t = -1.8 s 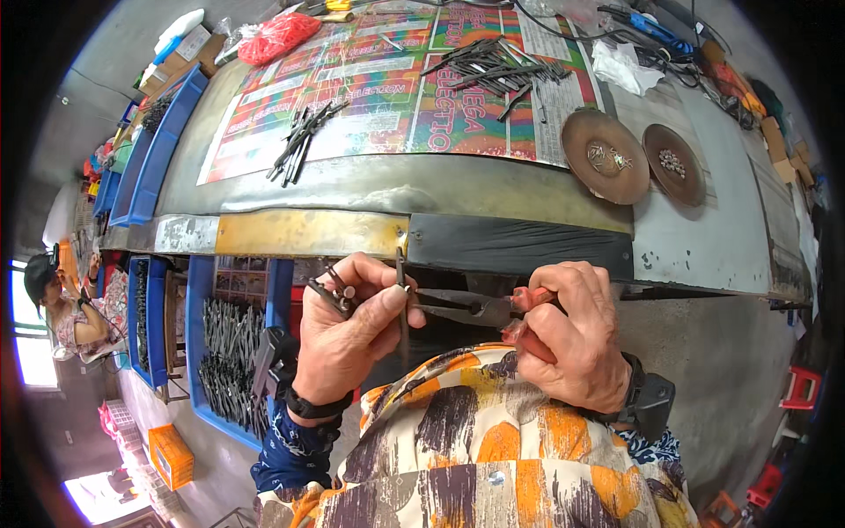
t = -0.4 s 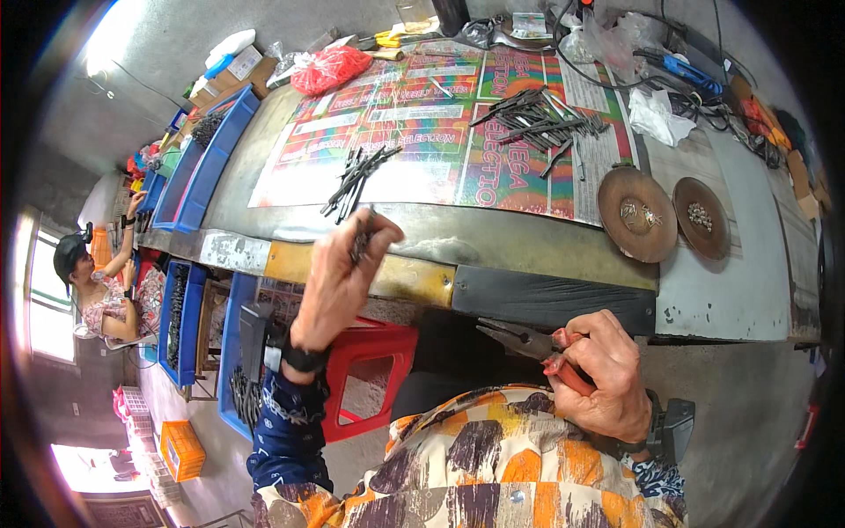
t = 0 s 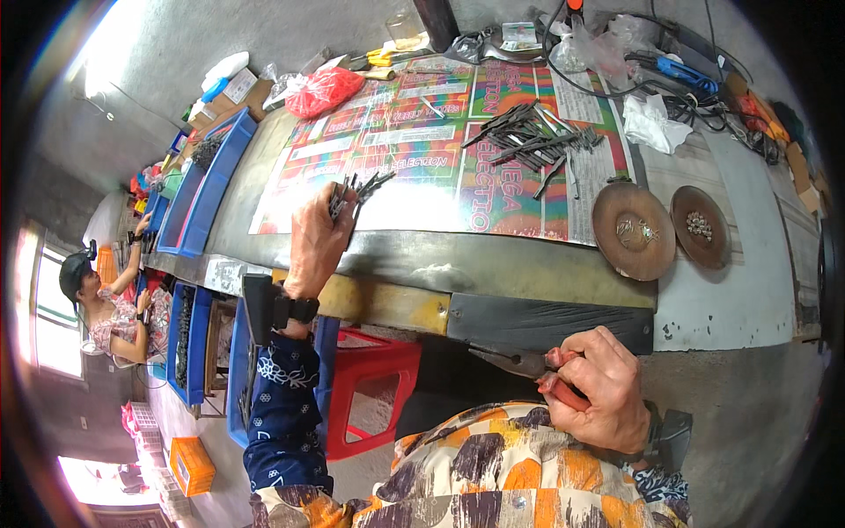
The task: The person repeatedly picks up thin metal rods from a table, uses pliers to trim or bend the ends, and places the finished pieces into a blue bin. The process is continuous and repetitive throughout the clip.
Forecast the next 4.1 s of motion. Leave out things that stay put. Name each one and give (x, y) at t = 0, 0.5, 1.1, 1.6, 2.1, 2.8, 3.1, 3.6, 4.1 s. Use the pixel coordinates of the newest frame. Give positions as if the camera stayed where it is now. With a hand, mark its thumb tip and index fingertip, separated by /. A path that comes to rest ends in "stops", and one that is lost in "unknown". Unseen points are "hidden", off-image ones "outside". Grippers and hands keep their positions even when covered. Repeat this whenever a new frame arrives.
red-handled pliers: (539, 366) (531, 371) (533, 369) (537, 363) (530, 352) (523, 365) (524, 386) stops
bunch of thin metal rods: (339, 202) (359, 189) (372, 224) (351, 247) (353, 271) (378, 344) (383, 374) (381, 357) (390, 364)
thin metal rod: hidden hidden hidden (401, 236) (403, 261) (439, 370) (448, 381) (440, 376) (446, 387)
left hand: (350, 200)/(347, 197) (355, 200)/(349, 185) (387, 215)/(380, 206) (405, 241)/(408, 235) (405, 258)/(404, 251) (433, 353)/(437, 345) (447, 373)/(443, 361) (432, 361)/(437, 351) (446, 376)/(447, 359)
right hand: (550, 382)/(562, 375) (547, 388)/(557, 374) (545, 382)/(557, 373) (548, 378)/(556, 366) (540, 371)/(552, 360) (546, 389)/(549, 372) (544, 407)/(547, 390) stops

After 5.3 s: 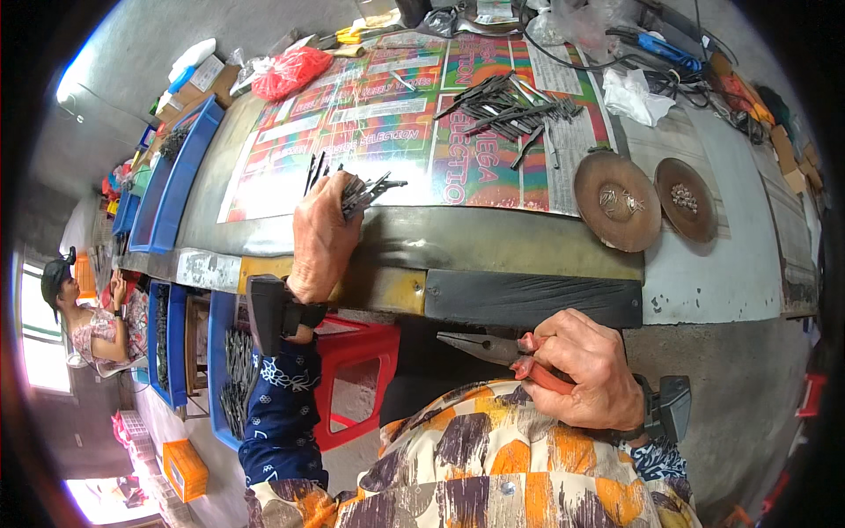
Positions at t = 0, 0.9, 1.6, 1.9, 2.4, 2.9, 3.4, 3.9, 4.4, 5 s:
red-handled pliers: (510, 352) (515, 345) (513, 362) (492, 380) (508, 359) (507, 385) (517, 363) (514, 361) (518, 357) (514, 353)
bunch of thin metal rods: (354, 197) (345, 319) (367, 360) (370, 408) (361, 348) (384, 406) (360, 293) (372, 200) (372, 211) (351, 336)
thin metal rod: hidden (415, 331) (431, 367) (429, 369) (426, 370) (441, 368) hidden hidden hidden hidden
thin metal rod: hidden (370, 193) (370, 193) (370, 193) (370, 193) (370, 193) (370, 193) (379, 189) (387, 185) (420, 367)
left hand: (361, 203)/(355, 185) (408, 314)/(410, 304) (431, 359)/(428, 347) (426, 366)/(430, 357) (415, 351)/(417, 342) (438, 382)/(438, 370) (372, 272)/(373, 268) (359, 206)/(374, 179) (366, 212)/(374, 190) (409, 342)/(417, 331)
right hand: (527, 379)/(539, 362) (539, 367)/(543, 351) (535, 380)/(540, 368) (527, 419)/(521, 393) (531, 383)/(537, 368) (527, 406)/(524, 388) (538, 392)/(542, 371) (535, 385)/(540, 367) (538, 386)/(544, 367) (545, 382)/(551, 366)

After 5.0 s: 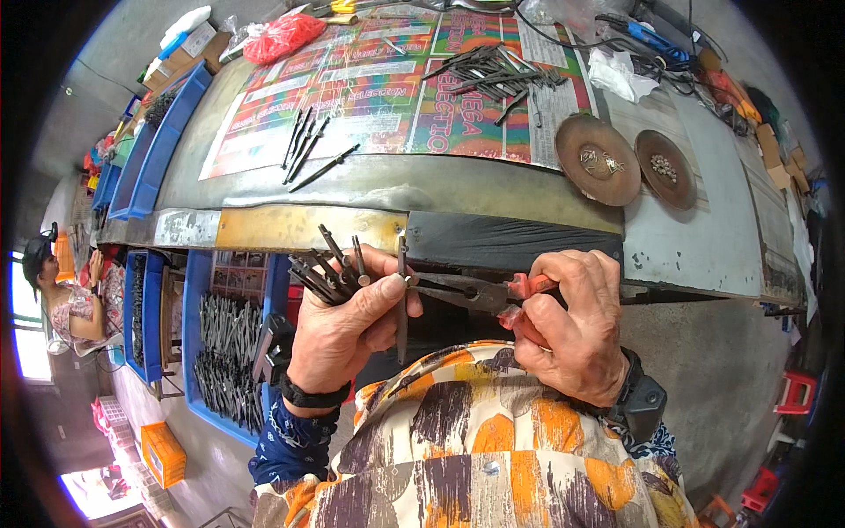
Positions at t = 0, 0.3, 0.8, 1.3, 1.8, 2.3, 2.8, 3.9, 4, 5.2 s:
red-handled pliers: (496, 298) (494, 301) (494, 344) (489, 309) (491, 332) (501, 317) (493, 317) (495, 314) (497, 313) (504, 300)
bunch of thin metal rods: (330, 271) (334, 274) (368, 392) (335, 287) (372, 335) (313, 295) (213, 303) hidden hidden hidden
thin metal rod: (401, 298) (400, 298) (400, 305) (400, 313) (421, 297) hidden hidden hidden hidden hidden
thin metal rod: (325, 168) (325, 168) (325, 168) (325, 168) (325, 168) (325, 168) (325, 168) (325, 168) (325, 168) (395, 287)
left hand: (390, 277)/(398, 267) (391, 283)/(399, 274) (412, 334)/(414, 307) (391, 288)/(393, 278) (424, 328)/(416, 309) (321, 292)/(316, 275) (216, 301)/(204, 305) (303, 190)/(303, 174) (311, 185)/(311, 169) (390, 268)/(398, 261)
right hand: (528, 331)/(535, 310) (517, 328)/(524, 309) (518, 378)/(506, 357) (522, 337)/(528, 318) (518, 355)/(515, 339) (517, 344)/(519, 325) (512, 341)/(515, 324) (510, 334)/(514, 318) (513, 334)/(517, 317) (520, 331)/(528, 303)

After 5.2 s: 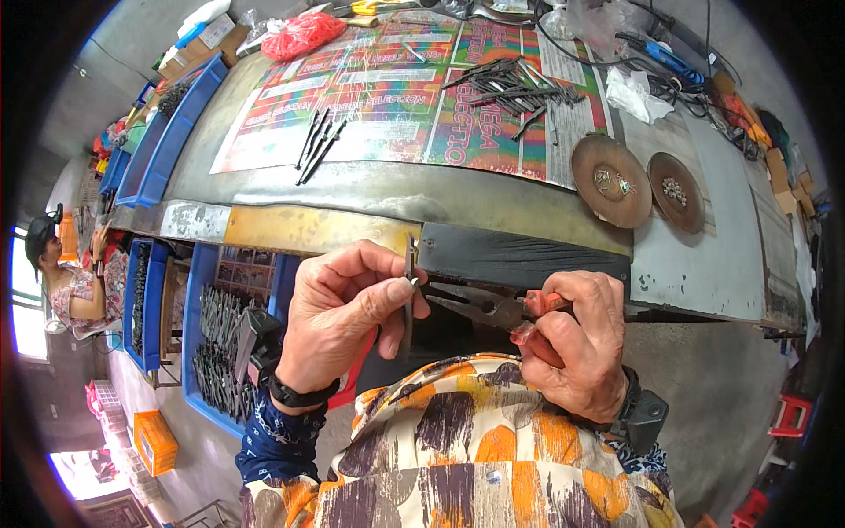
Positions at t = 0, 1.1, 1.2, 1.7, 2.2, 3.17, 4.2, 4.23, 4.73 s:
red-handled pliers: (512, 315) (500, 320) (502, 320) (497, 328) (485, 341) (498, 331) (514, 305) (515, 305) (510, 312)
thin metal rod: (408, 298) (404, 312) (405, 316) (414, 332) (423, 311) hidden (363, 245) (364, 247) (375, 267)
thin metal rod: hidden hidden hidden hidden hidden hidden (413, 248) (413, 250) (417, 300)
left hand: (404, 279)/(412, 272) (399, 300)/(402, 294) (396, 295)/(401, 291) (411, 312)/(413, 304) (403, 317)/(408, 302) (305, 132)/(302, 127) (405, 260)/(409, 244) (405, 263)/(409, 247) (410, 291)/(415, 286)
right hand: (526, 346)/(536, 321) (518, 352)/(522, 332) (527, 350)/(533, 331) (518, 351)/(525, 335) (506, 378)/(505, 356) (519, 360)/(522, 337) (536, 329)/(545, 312) (535, 330)/(544, 312) (539, 341)/(550, 325)

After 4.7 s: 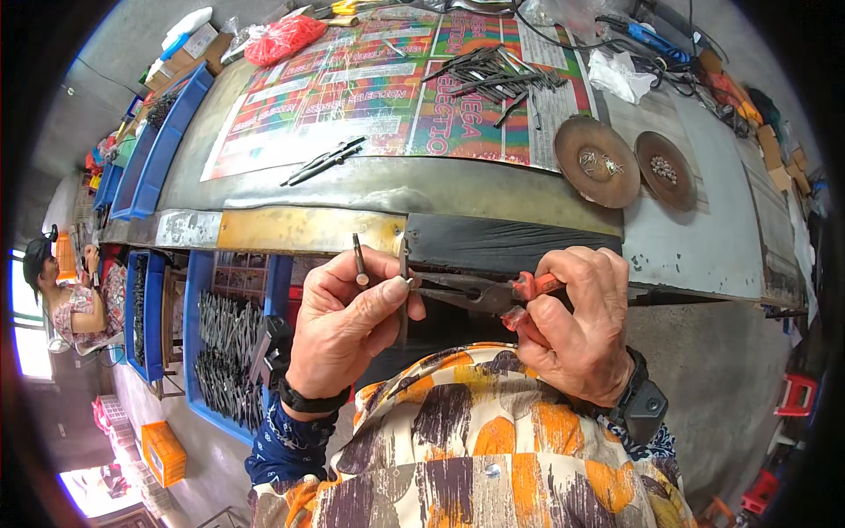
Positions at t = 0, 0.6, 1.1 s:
thin metal rod: (359, 260) (373, 280) (345, 269)
thin metal rod: (403, 290) (417, 315) (398, 296)
left hand: (395, 282)/(399, 276) (416, 298)/(414, 290) (391, 282)/(395, 274)
right hand: (532, 326)/(540, 310) (524, 335)/(527, 322) (515, 340)/(524, 318)

